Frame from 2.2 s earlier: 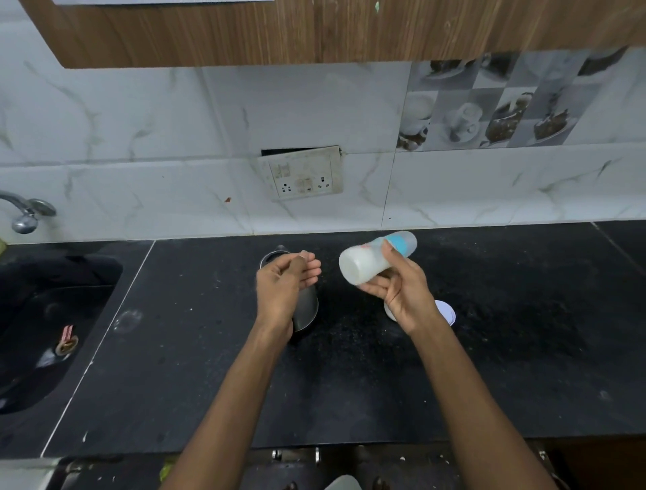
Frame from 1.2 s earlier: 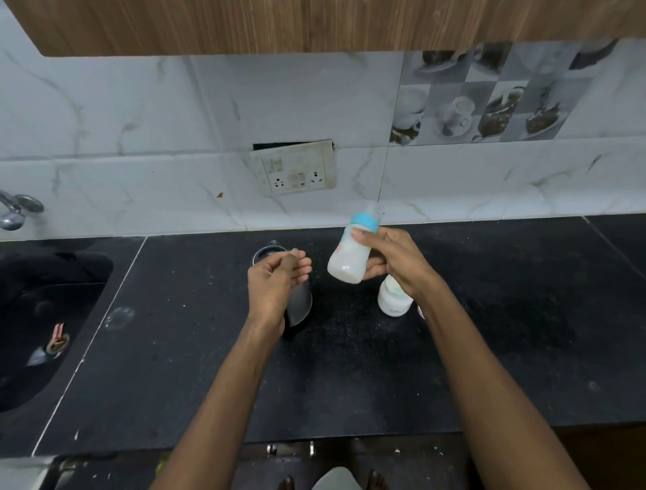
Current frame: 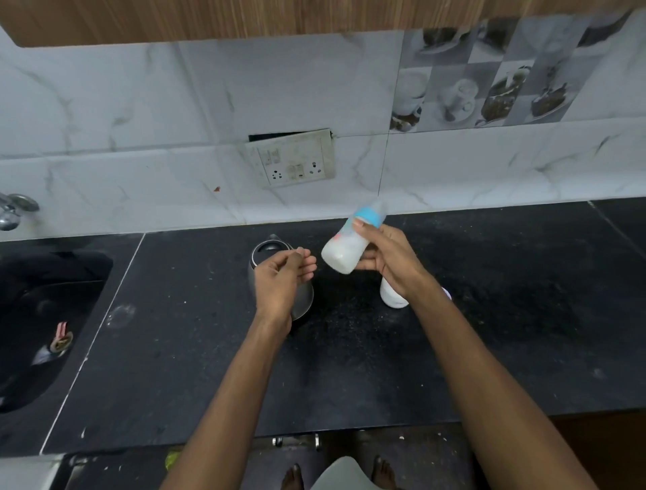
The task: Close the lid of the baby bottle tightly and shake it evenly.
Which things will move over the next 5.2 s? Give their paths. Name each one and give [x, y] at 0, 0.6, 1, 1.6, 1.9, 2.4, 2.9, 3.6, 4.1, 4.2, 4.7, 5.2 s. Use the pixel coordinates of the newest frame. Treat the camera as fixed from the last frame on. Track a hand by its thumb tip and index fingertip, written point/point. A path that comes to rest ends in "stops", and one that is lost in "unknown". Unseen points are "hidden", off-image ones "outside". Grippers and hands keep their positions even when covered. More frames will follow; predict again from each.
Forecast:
baby bottle with blue collar: [353, 238] [371, 237] [371, 240] [363, 250] [371, 246] [376, 248] [379, 250] [373, 244] [374, 240] [380, 235] [368, 259] [369, 257]
left hand: [298, 255]/[306, 256] [301, 258]/[309, 259] [299, 260]/[309, 260] [305, 264]/[313, 266] [305, 262]/[315, 264] [304, 265]/[307, 260] [319, 263]/[324, 259] [311, 262]/[317, 259] [305, 260]/[315, 258] [306, 261]/[315, 258] [360, 270]/[338, 239] [364, 285]/[332, 240]
right hand: [357, 224]/[349, 227] [372, 223]/[367, 224] [368, 228]/[365, 228] [362, 235]/[358, 237] [366, 233]/[364, 235] [382, 228]/[372, 236] [389, 234]/[369, 242] [372, 241]/[369, 234] [384, 235]/[371, 233] [393, 228]/[376, 232] [383, 235]/[356, 256] [373, 252]/[358, 250]

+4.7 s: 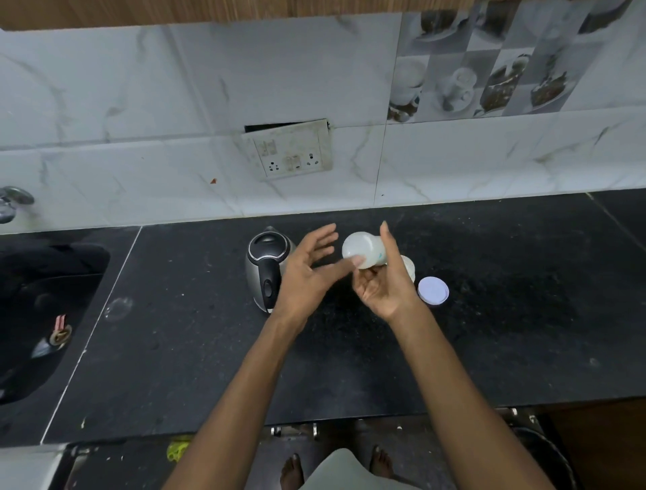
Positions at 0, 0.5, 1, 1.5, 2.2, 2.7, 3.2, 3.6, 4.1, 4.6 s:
baby bottle with blue collar: [365, 250] [367, 248] [384, 242] [376, 248] [372, 251] [360, 261] [379, 236] [364, 248] [368, 245] [360, 249]
left hand: [357, 260]/[336, 230] [361, 274]/[329, 230] [288, 234]/[300, 230] [296, 242]/[298, 237] [293, 253]/[297, 241] [298, 255]/[300, 241] [302, 255]/[304, 242] [293, 258]/[297, 246] stops
right hand: [380, 225]/[353, 247] [370, 242]/[356, 240] [386, 230]/[375, 235] [380, 237]/[371, 240] [388, 236]/[371, 238] [375, 245]/[363, 245] [380, 229]/[372, 228] [366, 242]/[360, 239] [368, 239]/[361, 239] [366, 236]/[356, 240]

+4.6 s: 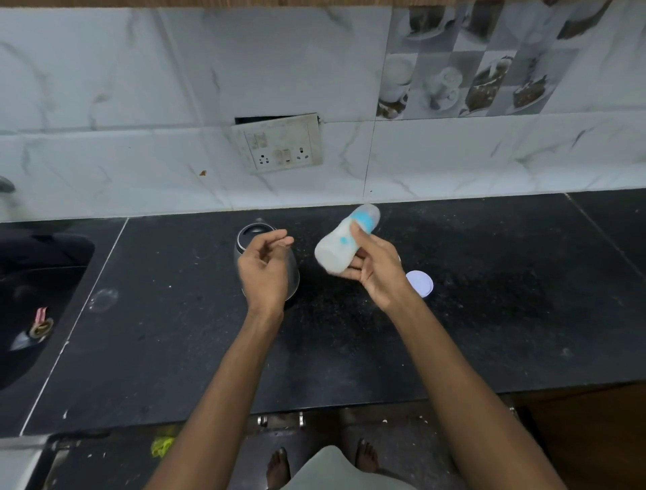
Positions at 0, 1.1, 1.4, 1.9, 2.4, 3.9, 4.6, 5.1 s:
baby bottle with blue collar: [346, 239] [355, 224] [353, 231] [375, 221] [370, 228] [345, 238] [347, 215] [365, 213]
left hand: [281, 247]/[283, 236] [280, 248]/[285, 238] [278, 247]/[282, 237] [276, 247]/[281, 237] [278, 247]/[282, 238] [286, 243]/[291, 233] [344, 252]/[333, 221] [364, 257]/[315, 211]
right hand: [352, 227]/[343, 230] [357, 213]/[349, 217] [360, 217]/[355, 219] [372, 216]/[366, 218] [386, 208]/[361, 215] [343, 242]/[346, 224] [360, 213]/[345, 202] [365, 214]/[357, 208]

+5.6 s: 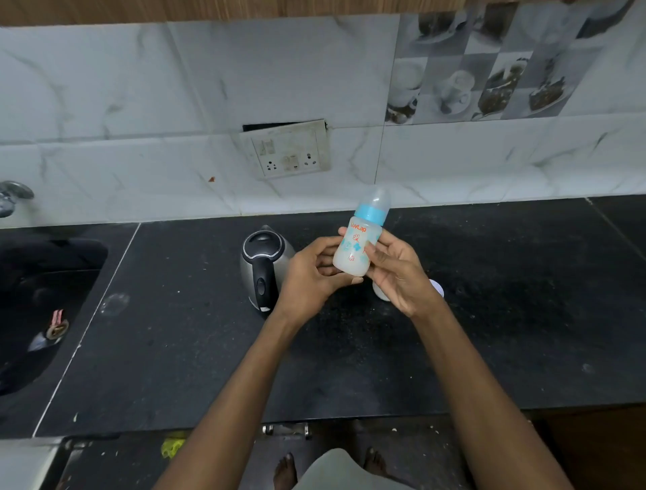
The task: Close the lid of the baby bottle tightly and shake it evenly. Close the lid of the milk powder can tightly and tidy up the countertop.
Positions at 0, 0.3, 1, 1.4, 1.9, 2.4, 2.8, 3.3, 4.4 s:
baby bottle with blue collar: [361, 234] [355, 243] [335, 269] [337, 276] stops
left hand: [358, 280]/[344, 242] [346, 283]/[329, 246] [307, 296]/[302, 278] [313, 305]/[303, 284] [313, 299]/[307, 281] [323, 297]/[317, 278] [338, 301]/[339, 284] [390, 292]/[386, 269] [406, 280]/[389, 262]
right hand: [364, 248]/[355, 228] [347, 264]/[352, 238] [330, 288]/[341, 269] [334, 293]/[342, 273] [334, 295]/[342, 271] [340, 305]/[351, 273] [379, 300]/[376, 297] [401, 282]/[407, 266] [407, 273]/[397, 262]

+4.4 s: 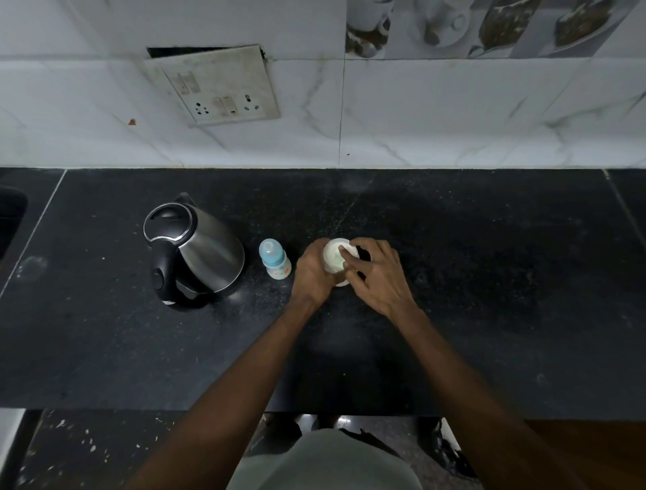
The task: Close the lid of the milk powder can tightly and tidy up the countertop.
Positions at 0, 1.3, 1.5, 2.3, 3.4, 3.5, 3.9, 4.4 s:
round lavender can lid: hidden [362, 250] [352, 250] [335, 258] [335, 255] stops
right hand: [349, 266]/[341, 250] [354, 277]/[368, 224] [348, 276]/[351, 232] [342, 271]/[324, 244] [335, 266]/[329, 235] [334, 263]/[330, 233] [333, 273]/[334, 233] [321, 264]/[349, 242]

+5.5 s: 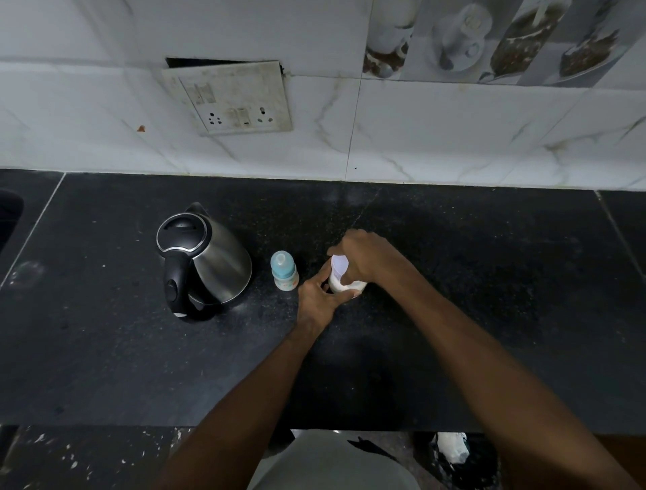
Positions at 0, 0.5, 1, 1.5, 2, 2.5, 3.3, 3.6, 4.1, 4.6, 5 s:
right hand: [343, 281]/[332, 248] [328, 275]/[351, 252] [342, 289]/[336, 253] [353, 285]/[331, 256] [335, 268]/[357, 251] [341, 276]/[342, 249] [337, 247]/[370, 264] [346, 288]/[339, 245] [348, 287]/[342, 252] [341, 285]/[342, 250] [340, 282]/[342, 247]

